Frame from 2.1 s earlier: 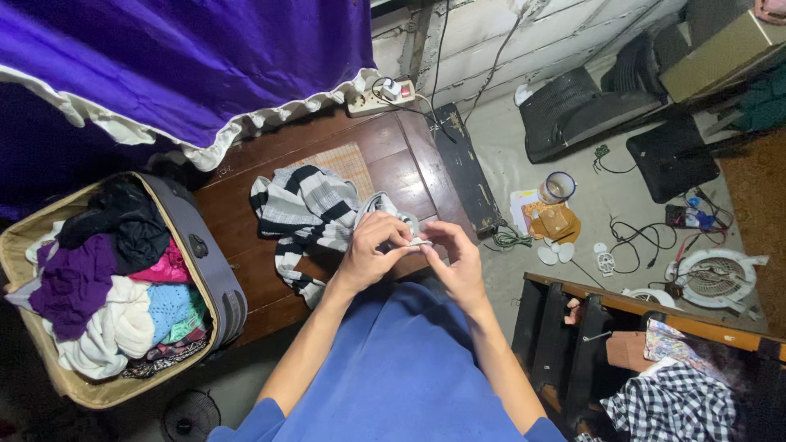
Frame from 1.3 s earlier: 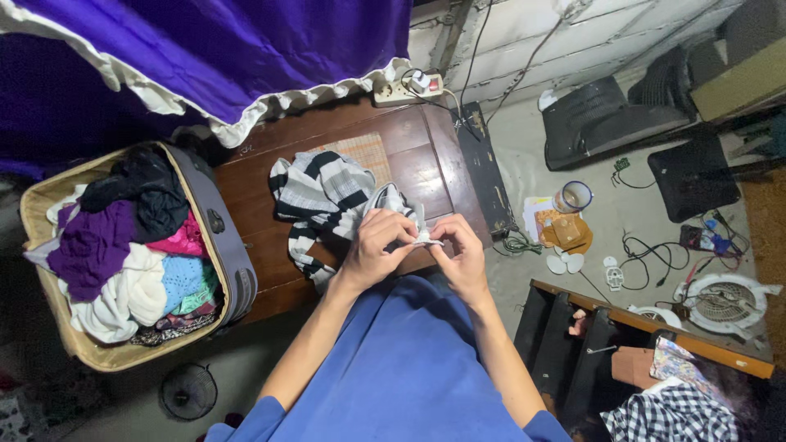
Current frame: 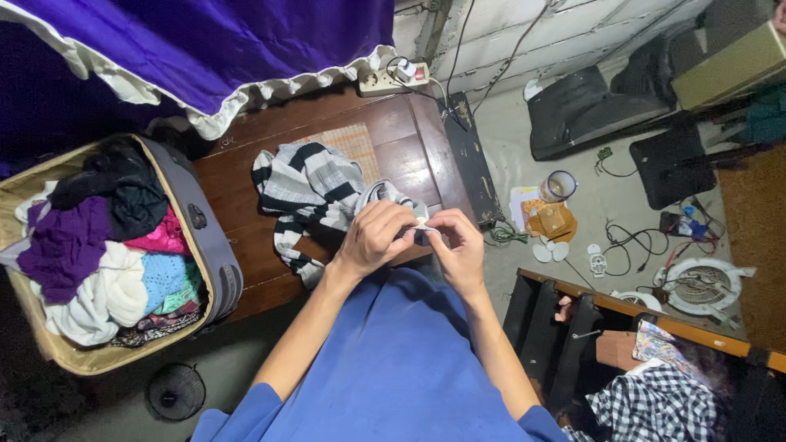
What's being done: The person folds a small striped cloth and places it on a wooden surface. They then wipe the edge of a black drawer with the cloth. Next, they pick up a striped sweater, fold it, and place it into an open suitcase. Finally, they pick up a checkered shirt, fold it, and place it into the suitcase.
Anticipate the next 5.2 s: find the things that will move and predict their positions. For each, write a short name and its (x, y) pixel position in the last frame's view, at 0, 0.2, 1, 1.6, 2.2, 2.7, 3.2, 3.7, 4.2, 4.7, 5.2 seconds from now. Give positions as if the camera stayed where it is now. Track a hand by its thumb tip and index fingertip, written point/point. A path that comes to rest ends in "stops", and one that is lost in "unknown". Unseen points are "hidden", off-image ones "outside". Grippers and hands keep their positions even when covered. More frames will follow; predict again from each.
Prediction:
grey, black and white striped cardigan: (323, 192) (322, 191) (350, 199) (375, 205) (372, 212) (345, 201) (348, 200) (370, 208) (381, 215) (348, 197) (313, 216)
left hand: (414, 232)/(410, 222) (414, 221)/(411, 216) (411, 219)/(406, 202) (393, 200)/(384, 195) (341, 180)/(346, 173) (280, 169)/(286, 167) (323, 201)/(335, 202) (281, 190)/(286, 183) (331, 225)/(330, 205) (281, 205)/(280, 196) (338, 258)/(340, 245)
right hand: (429, 231)/(430, 225) (427, 231)/(428, 223) (467, 223)/(458, 225) (492, 222)/(499, 221) (439, 250)/(447, 237) (447, 246)/(445, 247) (395, 221)/(394, 196) (468, 219)/(462, 214) (492, 211)/(485, 208) (436, 218)/(437, 213) (361, 254)/(364, 251)

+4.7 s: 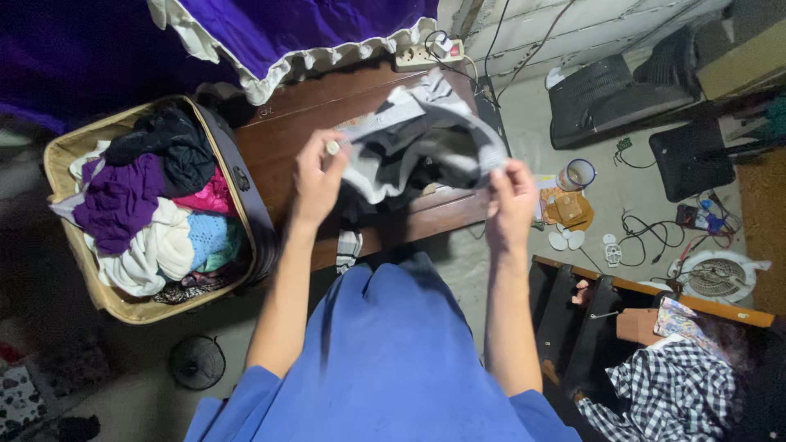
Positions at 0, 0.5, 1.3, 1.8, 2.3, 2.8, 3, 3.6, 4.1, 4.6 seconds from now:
grey, black and white striped cardigan: (411, 147) (366, 172) (372, 169) (366, 159) (364, 161) (365, 158) (363, 154) stops
left hand: (346, 153)/(345, 145) (388, 215)/(389, 203) (378, 197)/(380, 194) (385, 191)/(397, 188) (404, 203)/(402, 198) (405, 203)/(404, 201) (404, 201)/(400, 197) (395, 203)/(399, 186) (391, 209)/(403, 190) (397, 202)/(393, 193)
right hand: (496, 172)/(496, 167) (411, 211)/(414, 208) (463, 198)/(465, 192) (418, 200)/(419, 195) (419, 199)/(421, 195) (415, 204)/(421, 200) (411, 203)/(415, 197) (399, 210)/(405, 197) (403, 213)/(406, 201) (407, 208)/(409, 198)

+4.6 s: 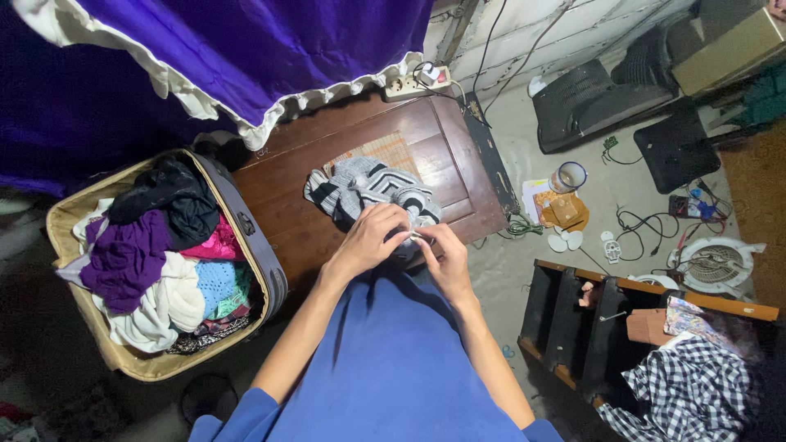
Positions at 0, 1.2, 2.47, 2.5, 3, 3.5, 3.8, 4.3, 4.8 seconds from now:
grey, black and white striped cardigan: (368, 190) (381, 201) (372, 189) stops
left hand: (408, 237)/(404, 227) (390, 194)/(389, 190) (415, 209)/(406, 204) (415, 209)/(404, 199) (419, 214)/(421, 199) (416, 220)/(424, 204) (421, 224)/(425, 216) (421, 230)/(415, 221) (417, 244)/(413, 230)
right hand: (418, 241)/(419, 231) (445, 225)/(442, 222) (426, 221)/(429, 213) (425, 222)/(428, 213) (420, 226)/(431, 215) (420, 229)/(428, 219) (422, 232)/(427, 224) (423, 238)/(426, 232) (424, 238)/(424, 234)

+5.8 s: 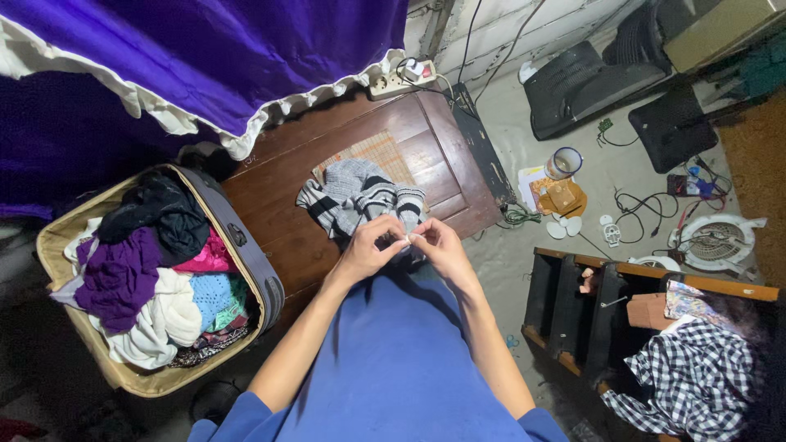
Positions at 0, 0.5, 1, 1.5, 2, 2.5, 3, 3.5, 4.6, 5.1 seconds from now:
grey, black and white striped cardigan: (359, 196) (357, 197) (356, 196) (356, 196) (358, 195) (356, 197) (357, 195) (357, 195) (354, 193) (374, 202)
left hand: (406, 242)/(398, 236) (402, 231)/(395, 228) (404, 229)/(401, 223) (409, 232)/(407, 225) (405, 238)/(401, 232) (403, 235)/(400, 228) (399, 236)/(401, 215) (391, 237)/(391, 231) (397, 211)/(395, 208) (393, 219)/(387, 209)
right hand: (411, 238)/(413, 237) (407, 244)/(409, 233) (413, 232)/(417, 226) (419, 228)/(423, 223) (420, 226)/(427, 218) (410, 232)/(414, 219) (401, 241)/(403, 220) (401, 243)/(404, 229) (412, 230)/(418, 224) (457, 209)/(453, 210)

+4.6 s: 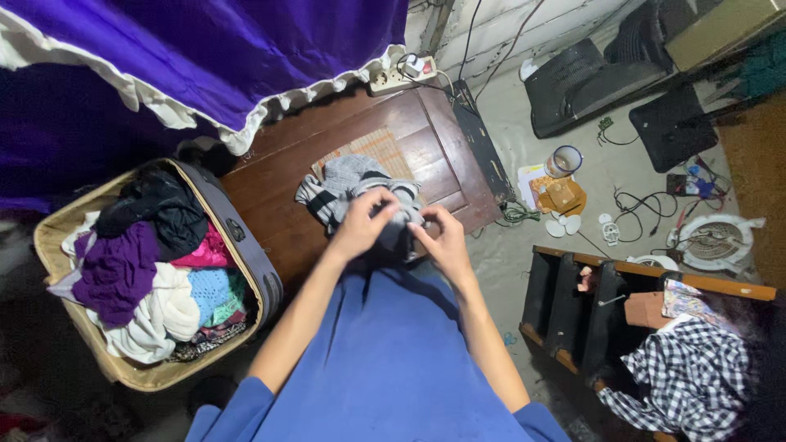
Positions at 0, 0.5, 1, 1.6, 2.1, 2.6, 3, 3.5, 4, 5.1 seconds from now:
grey, black and white striped cardigan: (354, 189) (374, 199) (388, 195) (384, 203) (375, 209) (391, 215) (363, 205) (389, 206) (404, 209) (414, 201)
left hand: (396, 208)/(395, 205) (393, 217)/(387, 206) (345, 148)/(350, 144) (324, 176)/(318, 159) (311, 165)/(312, 165) (380, 202)/(378, 183) (412, 212)/(411, 197) (443, 217)/(451, 202) (462, 219)/(461, 195) (477, 210)/(471, 210)
right hand: (411, 228)/(418, 221) (457, 207)/(453, 208) (460, 211)/(460, 202) (486, 185)/(474, 180) (452, 203)/(446, 203) (437, 202)/(438, 196) (420, 212)/(425, 208) (458, 218)/(459, 210) (473, 226)/(476, 213) (486, 201)/(491, 196)

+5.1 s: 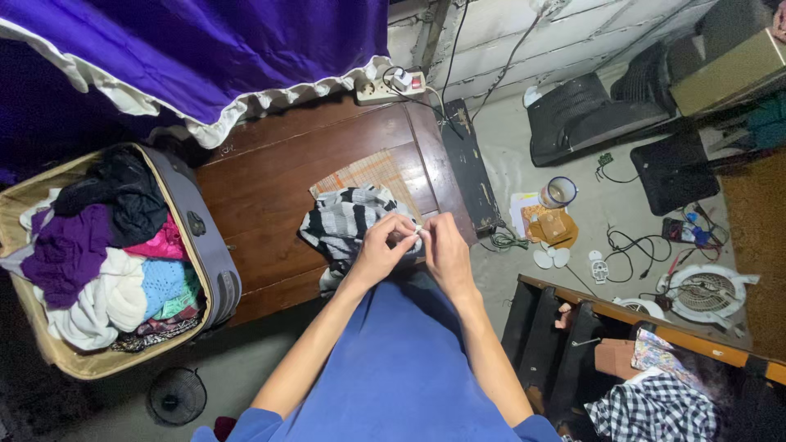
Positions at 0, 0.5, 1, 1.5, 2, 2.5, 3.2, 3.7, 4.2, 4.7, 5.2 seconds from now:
grey, black and white striped cardigan: (350, 221) (347, 226) (364, 227) (413, 240) (325, 208) (284, 242) (280, 213) (354, 196) (356, 215) (309, 206) (281, 210)
left hand: (415, 237)/(410, 235) (410, 237)/(412, 229) (392, 224)/(380, 205) (390, 237)/(380, 221) (217, 179)/(209, 183) (180, 229)/(177, 231) (178, 209)/(160, 172) (270, 181)/(255, 155) (261, 158)/(272, 163) (156, 159)/(158, 170) (124, 200)/(144, 204)
right hand: (424, 229)/(429, 225) (421, 238)/(425, 231) (440, 233)/(430, 229) (496, 251)/(469, 222) (443, 217)/(432, 196) (384, 173)/(371, 162) (379, 188)/(381, 181) (438, 212)/(425, 212) (448, 222)/(428, 219) (419, 208)/(418, 192) (419, 183)/(425, 161)

